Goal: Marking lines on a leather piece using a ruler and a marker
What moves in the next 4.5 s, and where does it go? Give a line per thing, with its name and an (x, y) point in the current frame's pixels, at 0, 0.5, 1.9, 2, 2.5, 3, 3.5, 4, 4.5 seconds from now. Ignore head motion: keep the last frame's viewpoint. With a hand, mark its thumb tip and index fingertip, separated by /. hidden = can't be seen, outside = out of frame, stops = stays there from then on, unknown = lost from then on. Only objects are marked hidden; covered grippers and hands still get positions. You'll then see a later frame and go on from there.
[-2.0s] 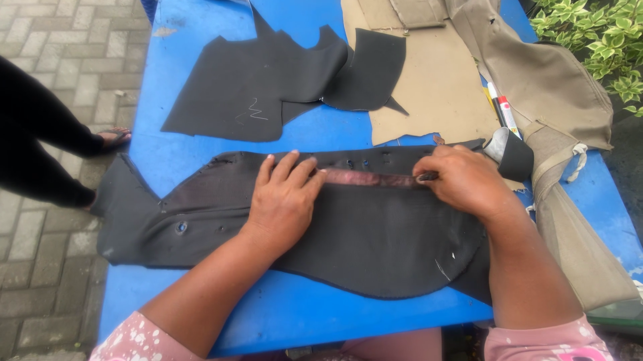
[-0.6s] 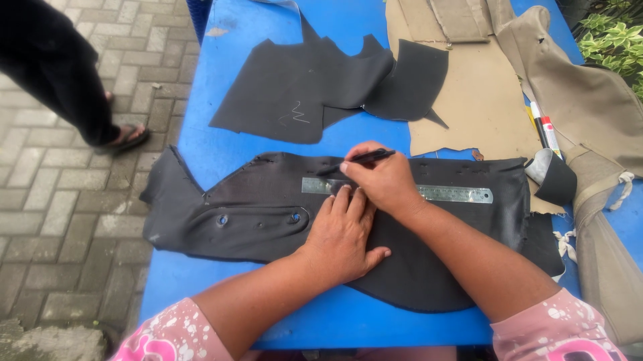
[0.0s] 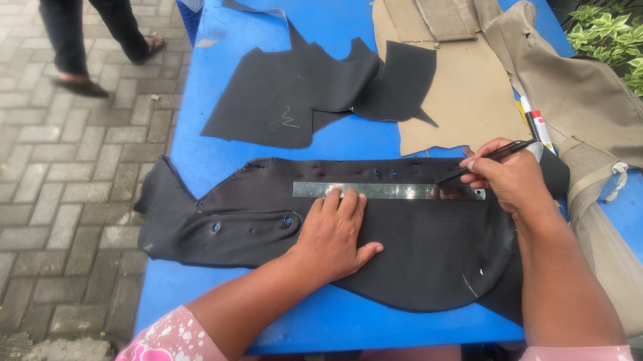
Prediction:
black marker pen: (487, 160) (521, 158) (387, 221) (396, 218) (350, 193) (314, 197) (401, 189) (521, 180) (517, 174)
left hand: (383, 248)/(361, 193) (381, 247)/(361, 193) (379, 249)/(358, 197) (380, 249)/(358, 198) (383, 257)/(359, 205) (381, 250)/(351, 224) (359, 221)/(353, 215) (376, 244)/(372, 196) (375, 243)/(371, 201)
right hand: (469, 161)/(475, 160) (505, 159)/(508, 159) (388, 208)/(391, 212) (387, 205)/(389, 209) (332, 193)/(338, 187) (295, 196)/(299, 198) (381, 192)/(387, 188) (502, 182)/(507, 183) (494, 175)/(502, 170)

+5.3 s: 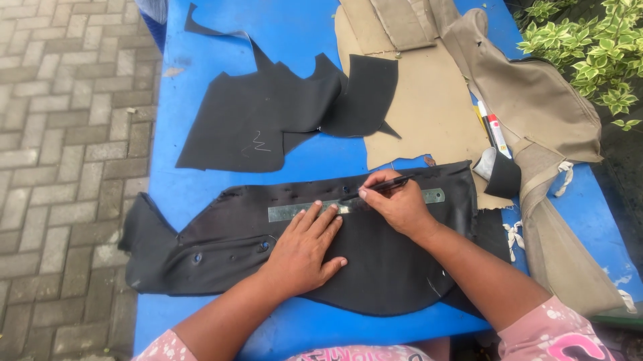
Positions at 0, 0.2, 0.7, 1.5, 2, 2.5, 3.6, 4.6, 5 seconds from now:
black marker pen: (378, 189) (396, 185) (468, 184) (468, 197) (394, 216) (474, 184) (469, 181) (303, 190) (330, 184)
right hand: (361, 192)/(367, 184) (376, 186)/(383, 183) (452, 181)/(454, 181) (449, 193)/(449, 191) (371, 216)/(378, 212) (452, 188)/(457, 186) (445, 176)/(452, 173) (285, 198)/(288, 189) (315, 191)/(317, 184)

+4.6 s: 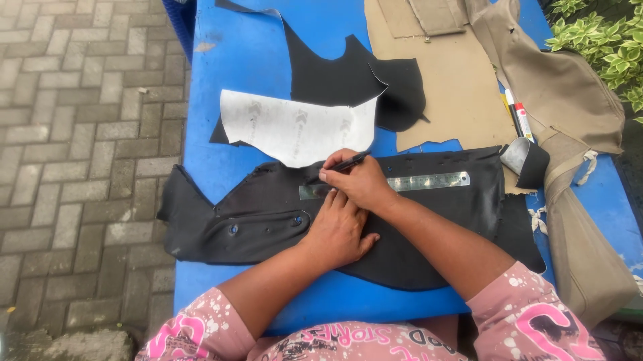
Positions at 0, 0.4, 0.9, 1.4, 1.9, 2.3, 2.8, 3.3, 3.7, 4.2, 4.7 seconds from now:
black marker pen: (340, 166) (364, 163) (485, 159) (511, 164) (499, 172) (441, 202) (405, 217) (436, 199) (396, 176) (332, 171) (364, 164)
right hand: (322, 174)/(324, 166) (350, 169)/(351, 163) (463, 162)/(467, 157) (489, 165)/(493, 162) (487, 174)/(492, 174) (439, 196)/(441, 196) (392, 207)/(392, 209) (415, 192)/(421, 192) (370, 173)/(377, 167) (315, 177)/(318, 173) (348, 167)/(349, 163)

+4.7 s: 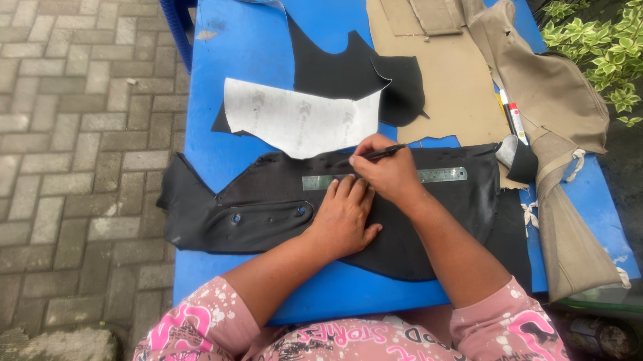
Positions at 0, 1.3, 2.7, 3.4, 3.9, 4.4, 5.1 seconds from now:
black marker pen: (370, 156) (414, 170) (423, 122) (484, 150) (454, 148) (428, 165) (457, 154)
left hand: (379, 228)/(370, 188) (385, 228)/(382, 210) (377, 221)/(373, 191) (378, 220)/(372, 185) (376, 223)/(373, 187) (392, 238)/(385, 196) (387, 232)/(382, 194)
right hand: (353, 159)/(355, 156) (398, 175)/(399, 171) (404, 135)/(405, 128) (462, 156)/(466, 153) (429, 158)/(433, 150) (407, 169)/(407, 168) (440, 163)/(438, 162)

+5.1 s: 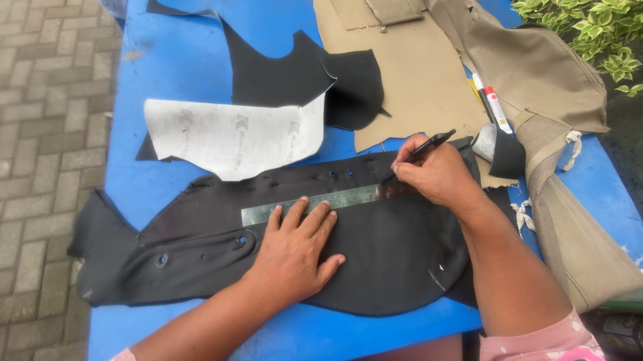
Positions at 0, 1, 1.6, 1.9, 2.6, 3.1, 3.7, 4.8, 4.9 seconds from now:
black marker pen: (418, 154) (450, 149) (407, 181) (467, 155) (337, 184) (275, 183) (419, 155) (437, 154) (430, 156)
left hand: (343, 259)/(333, 213) (343, 258)/(333, 213) (341, 257)/(333, 215) (340, 257)/(332, 215) (348, 272)/(328, 219) (345, 271)/(325, 223) (347, 271)/(327, 220) stops
right hand: (398, 167)/(397, 166) (444, 171)/(447, 175) (386, 196)/(384, 189) (440, 173)/(446, 164) (322, 191)/(320, 177) (263, 193)/(260, 185) (402, 162)/(402, 155) (433, 168)/(438, 174) (418, 172)/(425, 178)

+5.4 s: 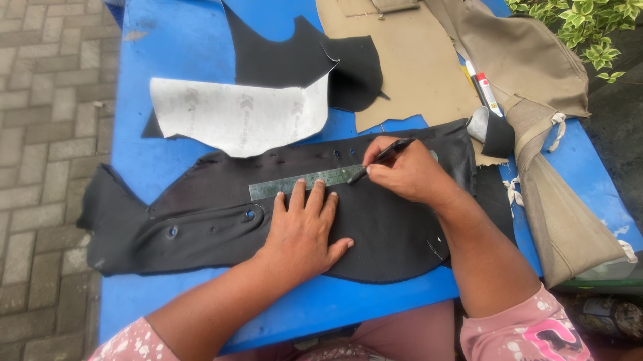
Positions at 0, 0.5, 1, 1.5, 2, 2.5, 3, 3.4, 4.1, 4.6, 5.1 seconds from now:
black marker pen: (382, 159) (376, 143) (301, 199) (357, 169) (363, 146) (375, 150) (453, 124) (453, 123) (379, 148) (404, 141) (368, 148)
left hand: (352, 241)/(333, 196) (352, 242)/(335, 192) (356, 242)/(334, 196) (354, 246)/(347, 215) (357, 241)/(338, 194) (355, 240)/(338, 194) (347, 232)/(329, 187) stops
right hand: (368, 168)/(364, 163) (359, 149)/(361, 136) (290, 207)/(283, 197) (343, 177)/(339, 171) (346, 151)/(349, 140) (359, 157)/(361, 151) (433, 132)/(442, 128) (447, 136)/(447, 135) (370, 161)/(375, 163) (387, 151)/(394, 152) (355, 153)/(358, 147)

